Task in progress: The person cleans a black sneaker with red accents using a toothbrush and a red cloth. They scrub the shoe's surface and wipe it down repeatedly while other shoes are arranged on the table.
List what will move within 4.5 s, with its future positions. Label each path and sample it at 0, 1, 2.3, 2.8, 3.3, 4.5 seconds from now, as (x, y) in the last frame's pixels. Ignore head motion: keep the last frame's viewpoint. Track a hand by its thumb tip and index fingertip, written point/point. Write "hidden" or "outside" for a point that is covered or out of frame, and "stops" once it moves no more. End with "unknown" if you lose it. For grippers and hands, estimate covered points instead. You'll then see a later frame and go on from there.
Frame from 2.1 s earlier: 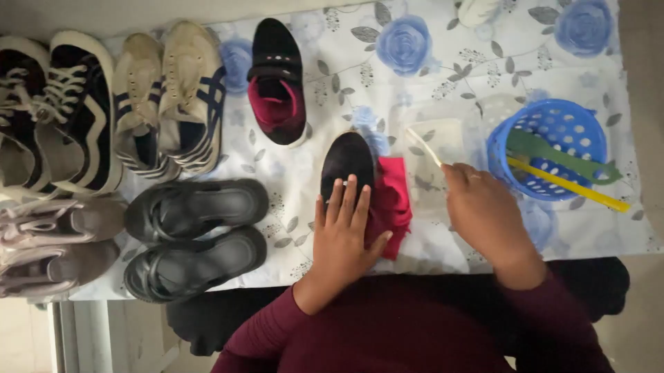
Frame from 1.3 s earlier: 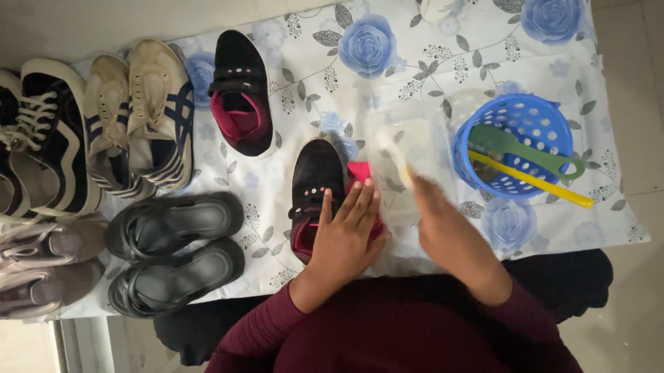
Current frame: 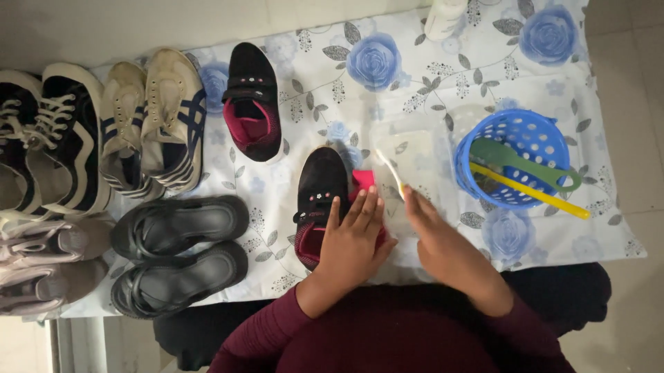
yellow and white toothbrush: (403, 193) (351, 180) (348, 183) (354, 177) (360, 174) (351, 190)
left hand: (395, 240)/(383, 200) (355, 238)/(332, 197) (352, 234)/(345, 206) (351, 233)/(341, 208) (347, 230)/(335, 210) (326, 229)/(319, 220)
right hand: (424, 236)/(404, 189) (364, 195)/(355, 182) (371, 202)/(350, 183) (375, 200)/(356, 181) (379, 197)/(363, 178) (372, 212)/(353, 190)

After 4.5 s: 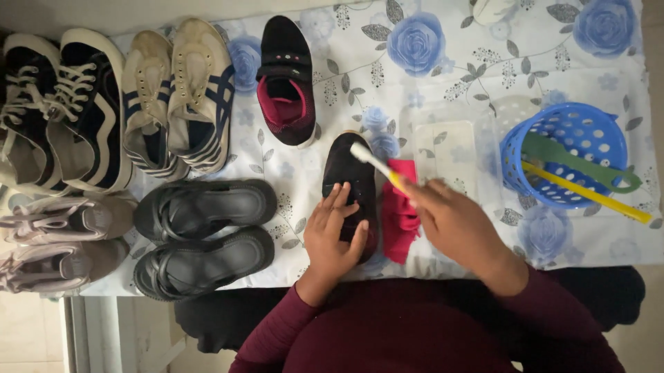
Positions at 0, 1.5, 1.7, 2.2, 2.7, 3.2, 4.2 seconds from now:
yellow and white toothbrush: (396, 180) (385, 189) (390, 171) (394, 182) (394, 181) (386, 192) (379, 183)
left hand: (365, 220)/(358, 209) (356, 225)/(336, 209) (356, 224)/(336, 209) (357, 226)/(337, 209) (365, 223)/(350, 212) stops
right hand: (417, 205)/(399, 181) (404, 209)/(388, 194) (405, 197)/(395, 177) (412, 204)/(400, 186) (416, 201)/(396, 185) (408, 206)/(391, 198) (400, 199)/(385, 192)

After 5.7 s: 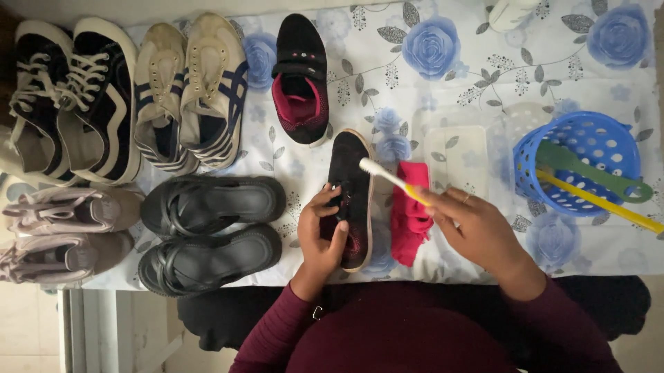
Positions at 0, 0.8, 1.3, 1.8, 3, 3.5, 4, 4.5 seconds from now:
black sneaker with red lining: (352, 199) (358, 197) (364, 196) (366, 195) (366, 195) (359, 194) (367, 193) (366, 194)
yellow and white toothbrush: (412, 192) (405, 173) (405, 172) (398, 184) (470, 182) stops
red cloth: (411, 213) (411, 213) (411, 213) (411, 213) (411, 213) (408, 232) (407, 222) (406, 225)
left hand: (347, 221)/(340, 210) (370, 224)/(357, 212) (383, 223)/(370, 210) (389, 222)/(376, 210) (393, 223)/(379, 197) (394, 222)/(378, 197) (398, 226)/(380, 198) (386, 218)/(373, 209)
right hand: (432, 212)/(417, 193) (424, 196)/(411, 180) (428, 191)/(406, 177) (421, 200)/(406, 193) (413, 188)/(421, 188) (357, 166)/(357, 167) (387, 159)/(387, 161) (398, 172)/(399, 176)

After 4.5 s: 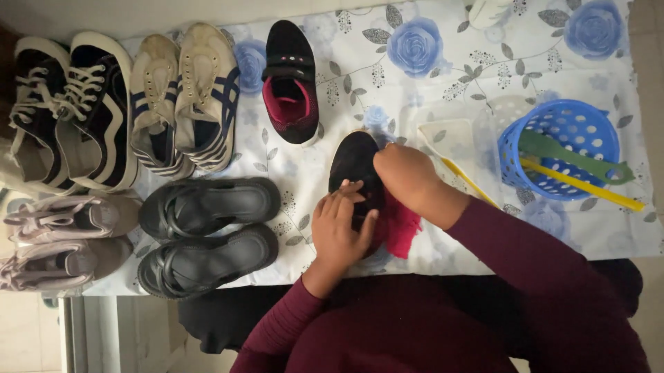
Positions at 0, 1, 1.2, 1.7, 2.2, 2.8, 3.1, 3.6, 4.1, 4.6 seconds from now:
black sneaker with red lining: (357, 188) (373, 193) (379, 191) (390, 186) (389, 185) (389, 185) (391, 186) (390, 186) stops
yellow and white toothbrush: (456, 171) (456, 171) (456, 171) (452, 169) (458, 170) (468, 175) (459, 186) (463, 185) (478, 180) (441, 206)
red cloth: (399, 219) (408, 207) stops
left hand: (377, 210)/(364, 202) (361, 201)/(351, 185) (389, 224)/(377, 193) (406, 225)/(395, 192) (406, 228)/(381, 186) (407, 228)/(380, 186) (412, 237)/(381, 187) (410, 234)/(379, 185) (403, 230)/(377, 188) (401, 232)/(366, 183)
right hand: (389, 167)/(390, 171) (388, 197)/(387, 154) (401, 192)/(396, 158) (465, 192)/(456, 165) (466, 195)/(461, 167) (471, 196)/(468, 169) (467, 209)/(458, 178) (475, 212)/(466, 182) (488, 206)/(488, 172) (464, 211)/(446, 199)

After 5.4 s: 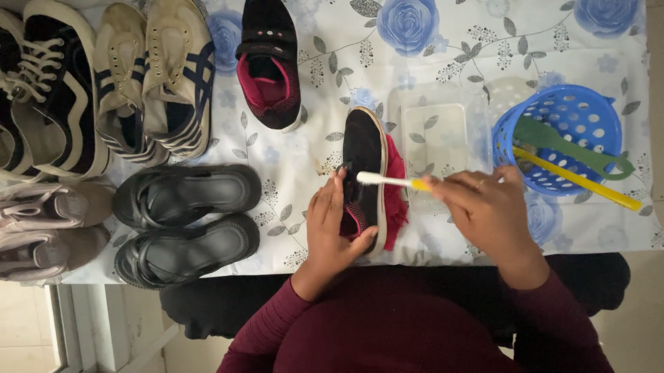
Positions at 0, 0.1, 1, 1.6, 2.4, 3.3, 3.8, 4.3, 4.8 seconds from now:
yellow and white toothbrush: (419, 184) (418, 183) (415, 193) (430, 172) (426, 174) (424, 177) (408, 201) (413, 196) (403, 203)
left hand: (379, 226)/(337, 175) (381, 226)/(336, 174) (379, 226)/(323, 176) (378, 228)/(337, 178) (374, 228)/(335, 177) (363, 224)/(328, 177) (363, 223)/(327, 175) (367, 220)/(335, 178) (375, 223)/(329, 176)
right hand: (443, 188)/(423, 182) (439, 188)/(420, 177) (437, 193)/(420, 192) (451, 178)/(429, 167) (448, 183)/(428, 169) (436, 186)/(429, 180) (430, 204)/(418, 200) (446, 206)/(411, 191) (444, 209)/(402, 197)

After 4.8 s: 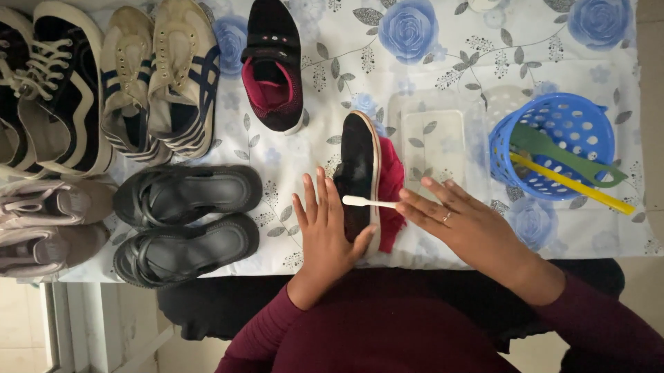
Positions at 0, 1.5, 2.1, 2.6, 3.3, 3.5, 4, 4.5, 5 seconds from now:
yellow and white toothbrush: (403, 206) (422, 172) (419, 184) (413, 186) (397, 209) (409, 180) (408, 178) (407, 172) (415, 173)
left hand: (374, 226)/(330, 179) (385, 237)/(323, 177) (382, 234)/(322, 178) (383, 233)/(321, 179) (386, 235)/(317, 179) (387, 236)/(318, 179) (386, 236)/(317, 179) (385, 236)/(317, 181) (379, 233)/(314, 179)
right hand: (442, 213)/(401, 200) (460, 190)/(427, 166) (470, 194)/(421, 182) (475, 194)/(414, 184) (448, 212)/(397, 209) (463, 194)/(409, 179) (463, 187)/(408, 179) (453, 177)/(408, 170) (472, 179)/(418, 171)

